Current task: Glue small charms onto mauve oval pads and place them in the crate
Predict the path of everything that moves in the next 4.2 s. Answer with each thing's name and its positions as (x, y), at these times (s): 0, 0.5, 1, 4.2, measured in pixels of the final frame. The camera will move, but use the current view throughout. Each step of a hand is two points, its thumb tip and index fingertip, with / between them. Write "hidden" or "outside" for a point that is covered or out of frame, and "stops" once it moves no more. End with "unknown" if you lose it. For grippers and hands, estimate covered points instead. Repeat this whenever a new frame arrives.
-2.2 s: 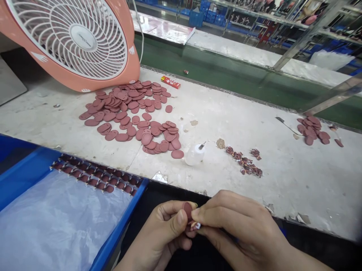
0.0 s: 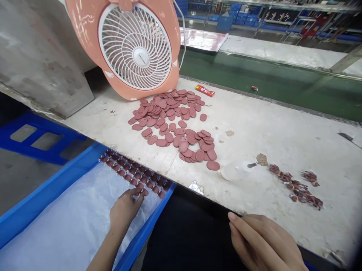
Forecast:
mauve oval pad: (213, 166) (213, 166) (213, 166) (238, 244)
left hand: (144, 192)/(140, 192) (145, 189)/(141, 190) (176, 177)/(179, 166) outside/(232, 230)
right hand: (235, 222)/(231, 216) (244, 215)/(245, 209) (232, 174)/(234, 165) unknown

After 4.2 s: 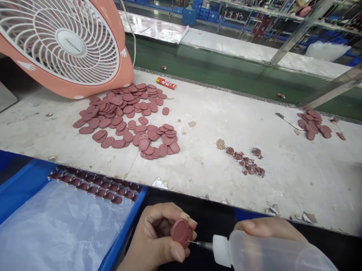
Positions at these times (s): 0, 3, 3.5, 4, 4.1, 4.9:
mauve oval pad: (182, 233) hidden hidden (182, 231) (186, 240) (185, 245)
small figure charm: (164, 68) (164, 68) (233, 47) (224, 213) (201, 222) (194, 232)

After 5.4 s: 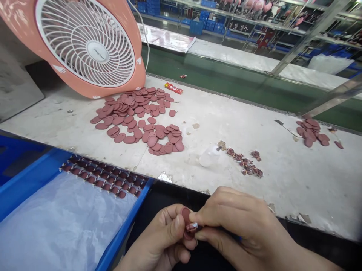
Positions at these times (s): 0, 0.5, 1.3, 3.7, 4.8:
mauve oval pad: (187, 223) (187, 223) (179, 218) (128, 199) (127, 195)
small figure charm: (192, 227) (190, 228) (179, 223) (123, 201) hidden
left hand: (188, 214)/(192, 223) (187, 212)/(191, 224) (179, 209)/(183, 219) (127, 199)/(124, 200) (145, 180)/(147, 170)
right hand: (199, 233)/(188, 233) (198, 229)/(189, 230) (189, 223)/(182, 226) (191, 201)/(188, 204) (203, 162)/(213, 148)

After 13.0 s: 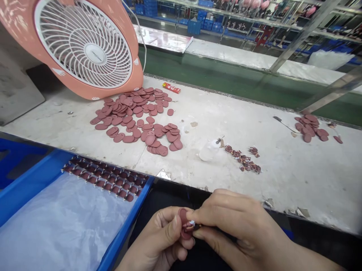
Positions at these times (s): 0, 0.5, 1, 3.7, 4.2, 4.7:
mauve oval pad: (185, 224) (185, 221) (184, 217) (128, 206) hidden hidden
small figure charm: (189, 225) (190, 227) (191, 229) (126, 210) hidden hidden

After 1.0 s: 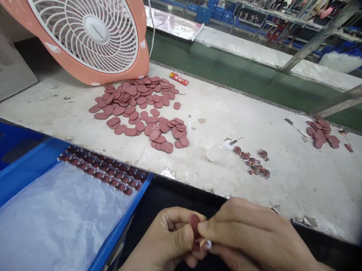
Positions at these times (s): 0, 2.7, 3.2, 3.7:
mauve oval pad: (195, 228) (127, 200) hidden hidden
small figure charm: (205, 244) (124, 203) hidden hidden
left hand: (200, 231)/(206, 233) (130, 200)/(127, 202) (122, 195)/(119, 194) (124, 195)/(121, 196)

